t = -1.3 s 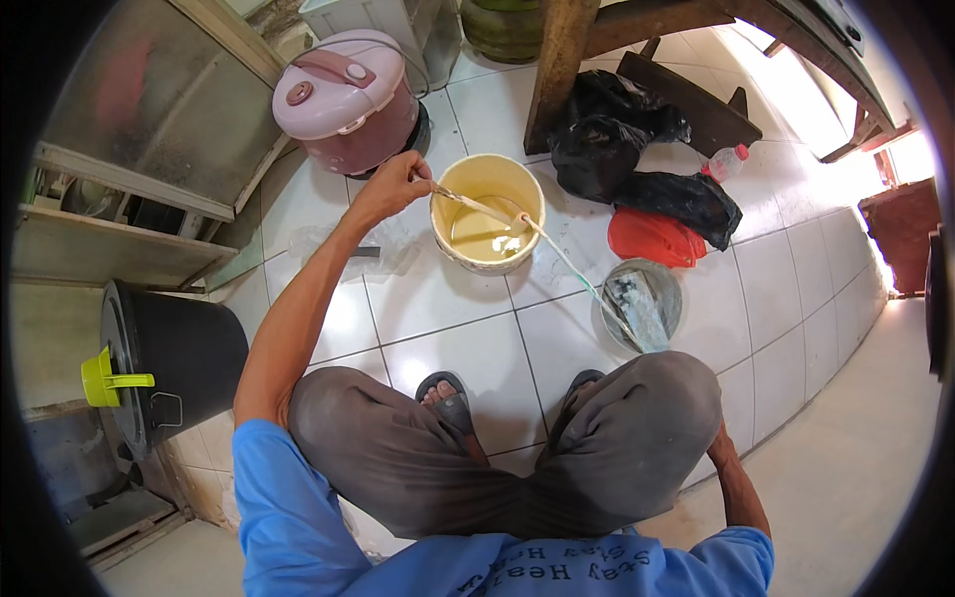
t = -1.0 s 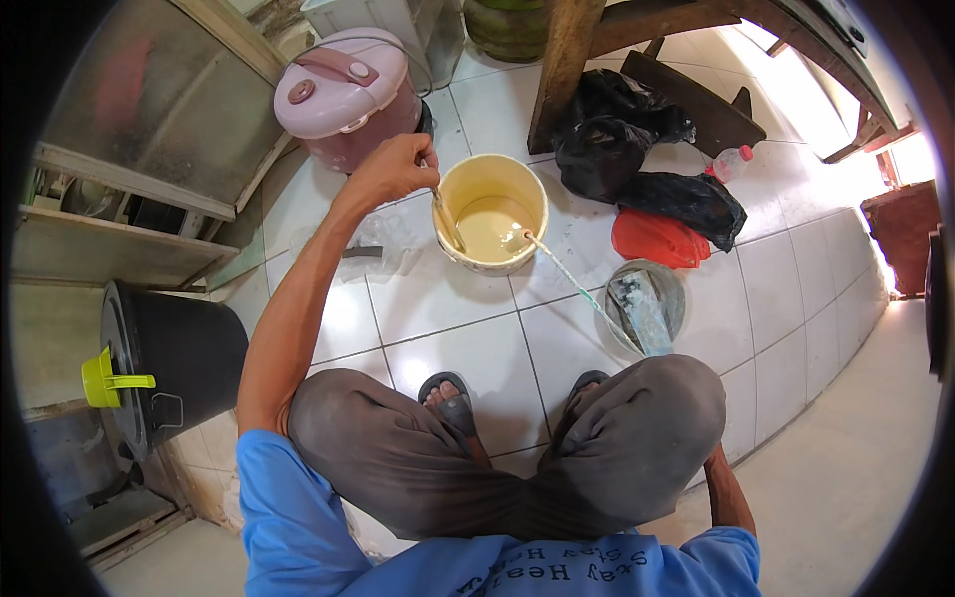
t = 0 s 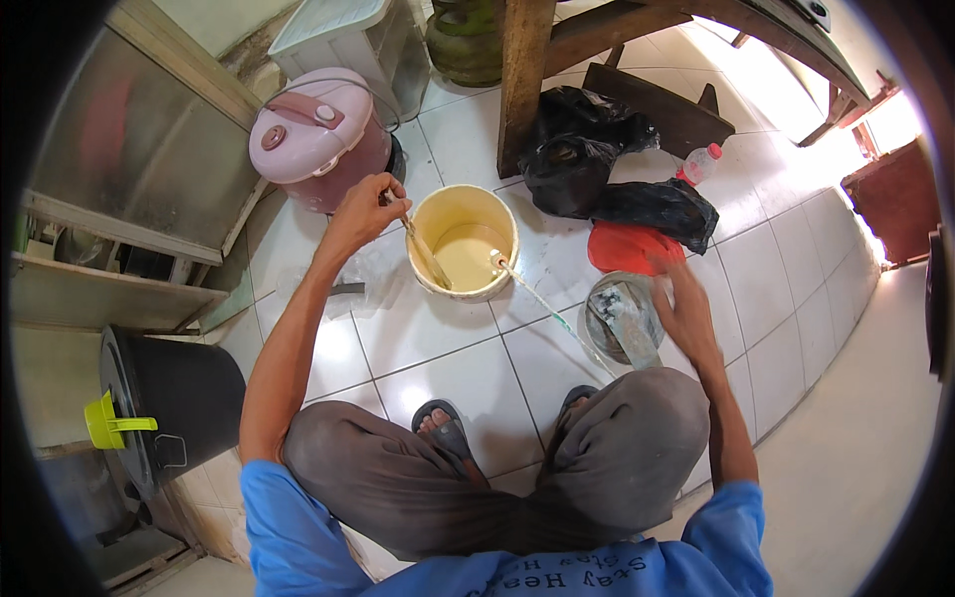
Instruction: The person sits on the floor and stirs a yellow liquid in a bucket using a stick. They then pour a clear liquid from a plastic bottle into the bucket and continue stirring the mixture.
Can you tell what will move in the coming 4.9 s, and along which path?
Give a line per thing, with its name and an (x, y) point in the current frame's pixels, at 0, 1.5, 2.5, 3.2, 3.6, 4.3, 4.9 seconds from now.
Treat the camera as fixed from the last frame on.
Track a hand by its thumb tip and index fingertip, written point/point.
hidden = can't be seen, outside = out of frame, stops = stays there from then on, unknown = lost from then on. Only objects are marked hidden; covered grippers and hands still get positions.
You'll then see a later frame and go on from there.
wooden stirring stick: (422, 249) (438, 207) stops
black plastic carrier bag: (575, 157) (585, 151) (627, 173) (625, 188) (633, 187) (609, 175) (569, 190)
plastic pouch of yellow paint: hidden hidden (606, 123) (606, 142) (612, 138) (585, 134) (591, 122)
left hand: (406, 205)/(395, 199) (536, 227)/(547, 215) (589, 207)/(583, 199) (602, 146)/(587, 101) (617, 130)/(595, 101) (580, 106)/(578, 102) (578, 103)/(587, 97)
right hand: (655, 288)/(657, 260) (543, 176)/(555, 171) (619, 79)/(625, 94) (621, 93)/(630, 107) (624, 80)/(630, 93) (630, 151)/(620, 135) (607, 178)/(606, 174)

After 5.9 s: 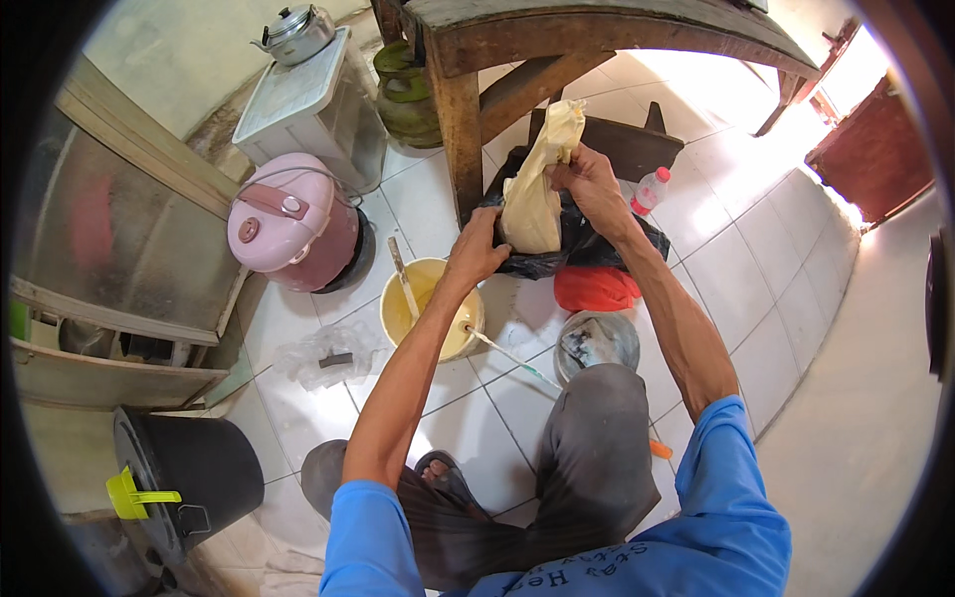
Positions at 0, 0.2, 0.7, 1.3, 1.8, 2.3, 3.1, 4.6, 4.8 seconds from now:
black plastic carrier bag: (525, 254) (533, 256) (520, 211) (529, 209) (470, 224) stops
plastic pouch of yellow paint: (539, 187) (555, 179) (566, 146) (591, 171) (608, 183) (529, 236) (524, 305) (472, 286) (479, 281)
left hand: (511, 249)/(498, 213) (509, 256)/(488, 219) (512, 244)/(507, 220) (515, 189)/(523, 175) (553, 201)/(521, 142) (591, 307)/(584, 245) (533, 295)/(564, 261) (464, 266)/(497, 243) (486, 256)/(507, 242)
right hand: (548, 170)/(543, 163) (571, 144)/(560, 132) (598, 107)/(571, 95) (622, 118)/(603, 119) (630, 102)/(622, 125) (484, 179)/(471, 203) (489, 270)/(508, 241) (531, 272)/(519, 256) (539, 266)/(538, 254)

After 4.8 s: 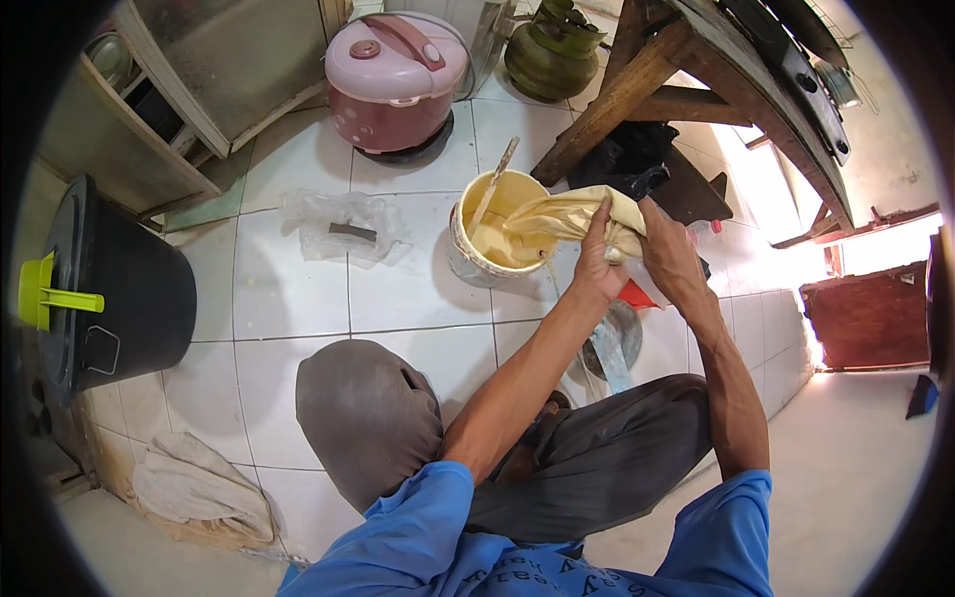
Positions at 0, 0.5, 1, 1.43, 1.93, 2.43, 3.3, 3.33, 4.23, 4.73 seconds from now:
plastic pouch of yellow paint: (579, 216) (578, 221) (572, 214) (583, 217) (601, 215) (609, 217) (613, 205) (613, 205) (615, 208) (622, 204)
left hand: (604, 197)/(617, 198) (603, 211)/(611, 206) (594, 191)/(603, 182) (547, 187)/(567, 184) (546, 187)/(565, 189) (556, 202)/(571, 202) (534, 189)/(559, 181) (532, 190)/(558, 182) (548, 197)/(557, 205) (543, 193)/(560, 188)
right hand: (639, 230)/(644, 220) (630, 244)/(639, 223) (609, 240)/(613, 216) (631, 235)/(624, 220) (656, 233)/(646, 214) (659, 234)/(647, 215) (681, 222)/(673, 202) (680, 222)/(672, 202) (673, 225)/(661, 201) (688, 217)/(678, 197)

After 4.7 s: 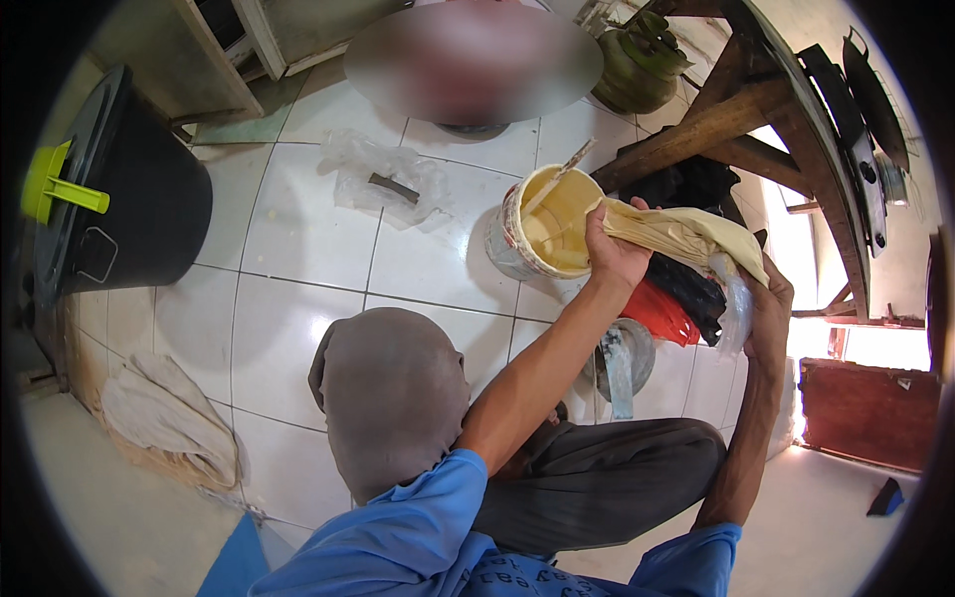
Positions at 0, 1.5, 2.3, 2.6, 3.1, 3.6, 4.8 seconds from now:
left hand: (601, 200)/(618, 199) (601, 202)/(603, 215) (601, 203)/(605, 204) (581, 205)/(610, 201) (582, 208)/(612, 198) (584, 208)/(612, 199) (586, 210)/(599, 214)
right hand: (740, 266)/(734, 244) (737, 268)/(735, 241) (731, 266)/(737, 225) (740, 259)/(743, 222) (741, 257)/(742, 224) (753, 252)/(750, 224) (750, 257)/(742, 225)

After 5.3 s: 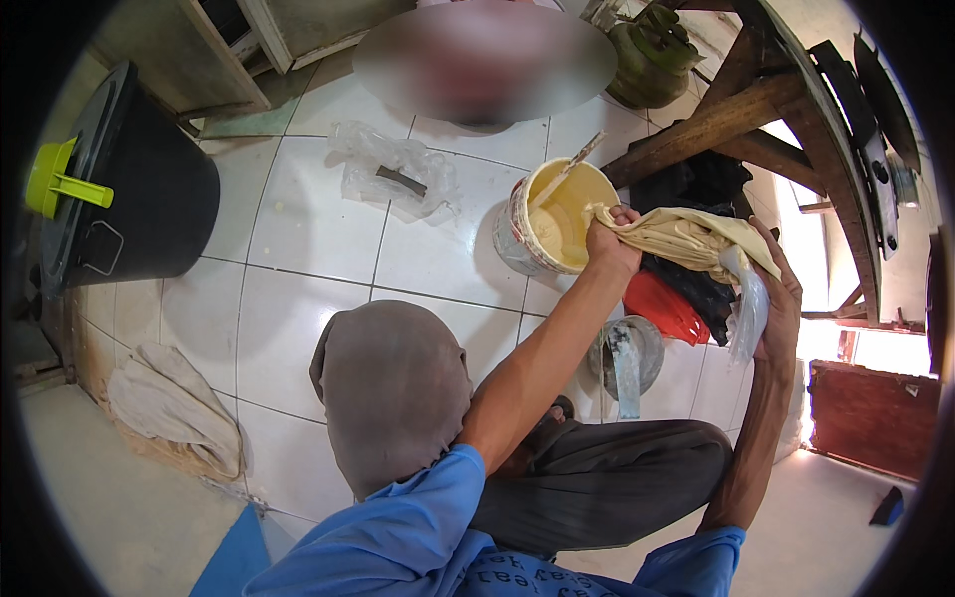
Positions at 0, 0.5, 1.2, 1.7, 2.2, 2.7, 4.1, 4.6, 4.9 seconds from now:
plastic pouch of yellow paint: (688, 236) (679, 238) (683, 236) (689, 239) (692, 239) (697, 238) (673, 263) (692, 239) (759, 234)
left hand: (597, 204)/(609, 209) (595, 212)/(622, 209) (588, 210)/(615, 197) (598, 208)/(613, 202) (601, 208)/(616, 201) (597, 213)/(611, 205) (625, 211)/(628, 201) (724, 209)/(727, 221) (774, 198)/(776, 209)
right hand: (758, 255)/(750, 224) (751, 262)/(742, 233) (760, 259)/(749, 239) (772, 259)/(765, 236) (777, 266)/(774, 238) (772, 263)/(772, 235) (733, 298)/(716, 300) (652, 338)/(640, 322) (719, 234)/(728, 209)

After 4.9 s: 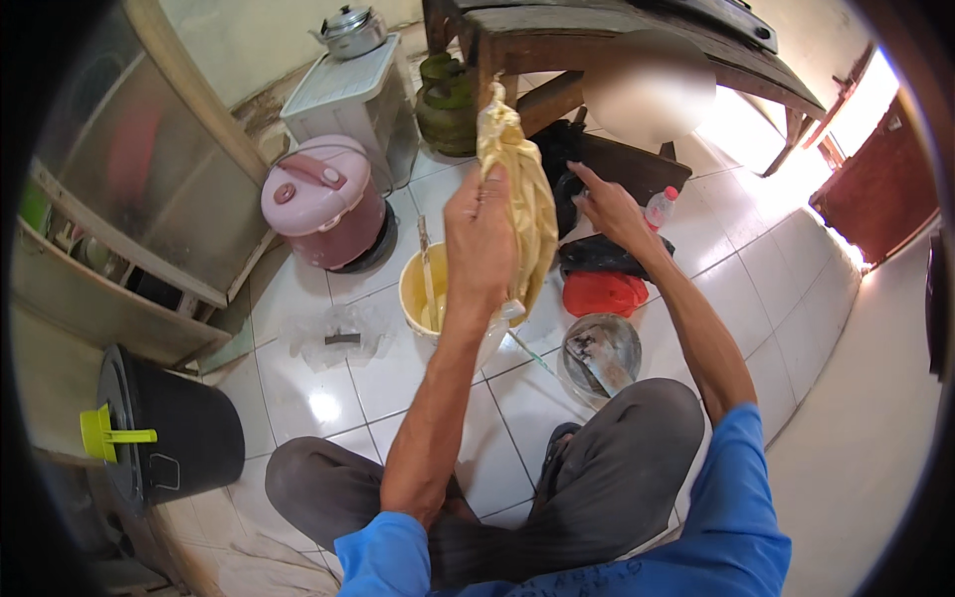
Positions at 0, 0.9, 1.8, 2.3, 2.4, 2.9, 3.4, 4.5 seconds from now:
black plastic carrier bag: (560, 172) (560, 172) (560, 172) (560, 172) (560, 172) (560, 172) (560, 172) (542, 250)
plastic pouch of yellow paint: (518, 201) (546, 153) (553, 178) (580, 186) (583, 189) (553, 190) (565, 185) (586, 167)
left hand: (494, 167)/(522, 165) (528, 84)/(553, 78) (540, 107)/(541, 110) (545, 128)/(542, 129) (567, 136)/(564, 134) (556, 137)/(554, 137) (552, 112)/(551, 112) (514, 233)/(513, 210)
right hand: (579, 202)/(573, 173) (605, 125)/(587, 112) (597, 131)/(588, 132) (580, 146)/(594, 147) (581, 150)/(593, 149) (586, 155)/(577, 152) (587, 135)/(594, 139) (612, 107)/(608, 121)

